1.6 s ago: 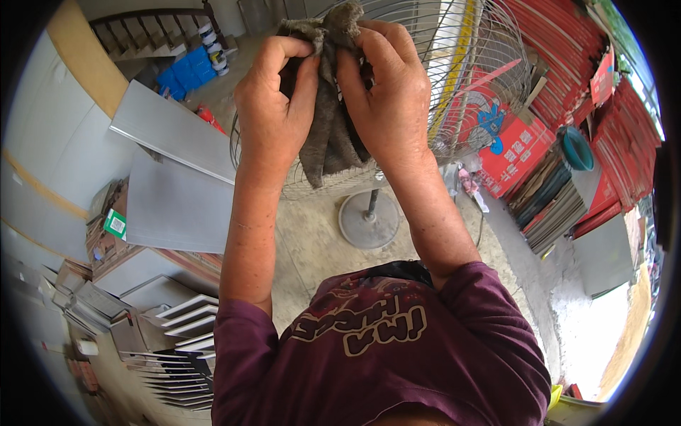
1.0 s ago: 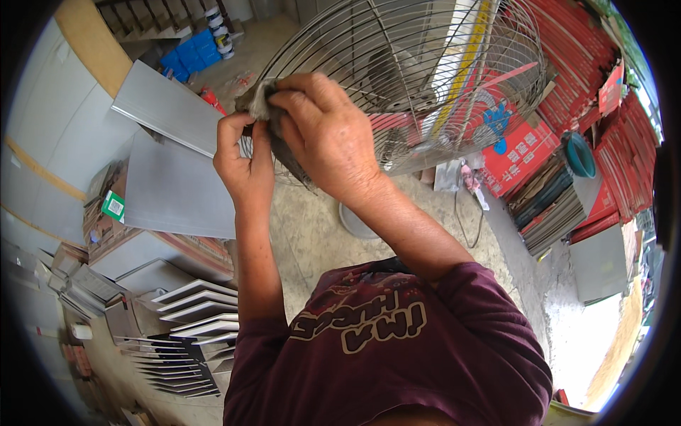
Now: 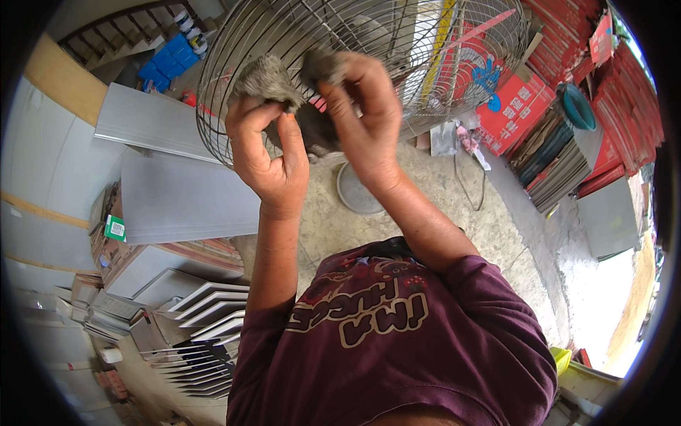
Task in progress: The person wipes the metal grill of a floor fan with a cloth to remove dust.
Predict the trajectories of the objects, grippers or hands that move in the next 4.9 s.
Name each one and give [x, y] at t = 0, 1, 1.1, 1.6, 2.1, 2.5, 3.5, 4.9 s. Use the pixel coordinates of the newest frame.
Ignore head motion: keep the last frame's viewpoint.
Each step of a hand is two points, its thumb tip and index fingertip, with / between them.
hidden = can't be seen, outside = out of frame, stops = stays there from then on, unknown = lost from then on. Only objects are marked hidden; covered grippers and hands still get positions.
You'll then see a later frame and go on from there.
grey-brown cleaning cloth: [298, 106] [331, 127] [345, 115] [308, 124] [308, 145] [337, 121] [314, 148] [337, 152]
left hand: [286, 110]/[275, 105] [308, 137]/[295, 132] [318, 129]/[307, 124] [302, 143]/[294, 140] [293, 155]/[284, 156] [300, 127]/[289, 126] [295, 149]/[286, 147] [296, 147]/[287, 146]
right hand: [326, 88]/[333, 72] [365, 110]/[372, 99] [372, 98]/[381, 87] [325, 127]/[327, 112] [327, 140]/[331, 128] [366, 99]/[374, 91] [331, 142]/[335, 131] [371, 124]/[369, 119]

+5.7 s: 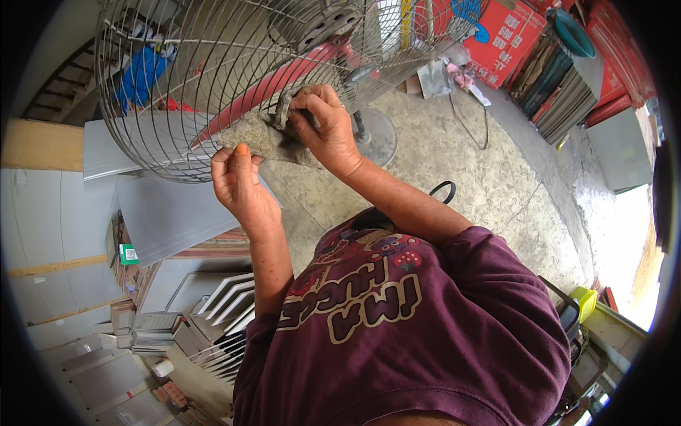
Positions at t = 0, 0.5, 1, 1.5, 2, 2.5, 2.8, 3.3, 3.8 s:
grey-brown cleaning cloth: [272, 136] [297, 124] [279, 130] [290, 129] [304, 131] [292, 132] [303, 127] [289, 138] [298, 138]
left hand: [241, 148]/[233, 149] [237, 143]/[229, 144] [241, 141]/[234, 142] [245, 140]/[237, 140] [247, 136]/[239, 136] [248, 136]/[240, 138] [247, 137]/[239, 138] [247, 142]/[239, 141] [253, 141]/[246, 141]
right hand: [296, 118]/[295, 107] [341, 72]/[345, 67] [318, 107]/[320, 103] [319, 94]/[326, 85] [345, 84]/[350, 81] [328, 101]/[334, 96] [344, 79]/[349, 74] [335, 100]/[337, 96] [335, 94]/[339, 90]

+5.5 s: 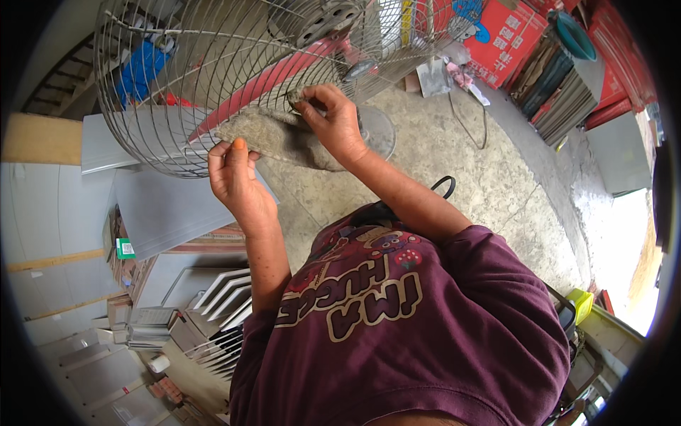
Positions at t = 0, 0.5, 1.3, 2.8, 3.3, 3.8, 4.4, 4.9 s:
grey-brown cleaning cloth: [279, 136] [280, 136] [275, 138] [290, 135] [297, 137] [291, 141] [290, 141] [298, 143]
right hand: [301, 102]/[304, 95] [295, 93]/[297, 84] [291, 103]/[291, 92] [314, 90]/[316, 81] [331, 80]/[333, 70] [338, 90]/[338, 78] [335, 94]/[335, 80] [333, 88]/[334, 74]

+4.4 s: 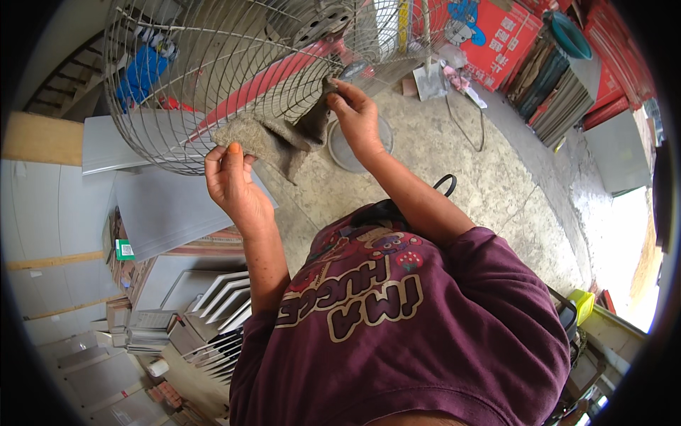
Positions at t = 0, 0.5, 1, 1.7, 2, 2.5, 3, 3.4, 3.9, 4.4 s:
right hand: [328, 94]/[329, 81] [327, 88]/[328, 74] [340, 81]/[343, 68] [336, 86]/[338, 73] [340, 88]/[343, 76] [341, 89]/[343, 77] [341, 86]/[342, 76] [335, 94]/[339, 82] [336, 86]/[338, 77] [330, 70]/[336, 63]

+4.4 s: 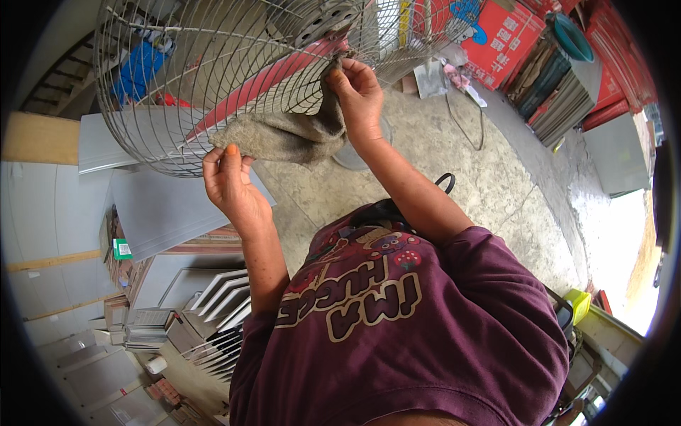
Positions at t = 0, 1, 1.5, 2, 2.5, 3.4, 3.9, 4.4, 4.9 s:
grey-brown cleaning cloth: [293, 132] [279, 137] [282, 138] [282, 136] [292, 131] [289, 136] [287, 137] [277, 140] [280, 136]
right hand: [334, 70]/[340, 62] [319, 88]/[321, 83] [320, 86]/[322, 80] [320, 87]/[324, 80] [346, 70]/[347, 66] [331, 86]/[336, 79] [332, 86]/[336, 78] [314, 92]/[315, 83] [311, 78]/[314, 70]

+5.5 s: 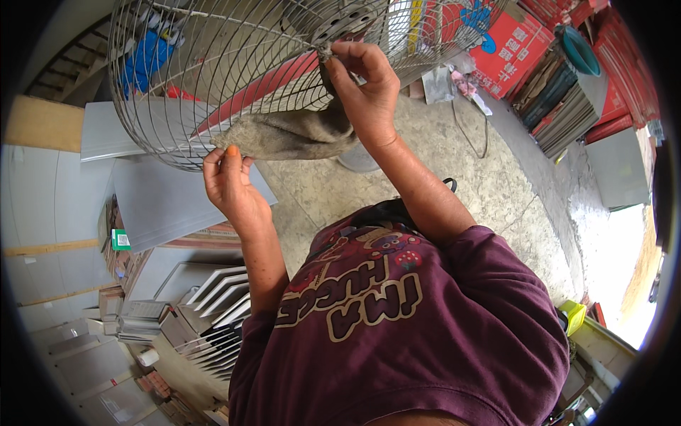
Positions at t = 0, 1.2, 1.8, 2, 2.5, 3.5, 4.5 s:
grey-brown cleaning cloth: [296, 132] [276, 139] [267, 148] [283, 142] [268, 149] [279, 150] [273, 154]
left hand: [231, 150]/[224, 149] [228, 154]/[220, 153] [226, 159]/[219, 157] [225, 158]/[220, 158] [222, 164]/[215, 164] [219, 168]/[213, 169] [213, 173]/[206, 173]
right hand: [329, 64]/[337, 53] [295, 77]/[295, 65] [291, 102]/[287, 94] [309, 69]/[311, 59] [279, 79]/[280, 67] [288, 57]/[295, 48] [288, 66]/[290, 58]

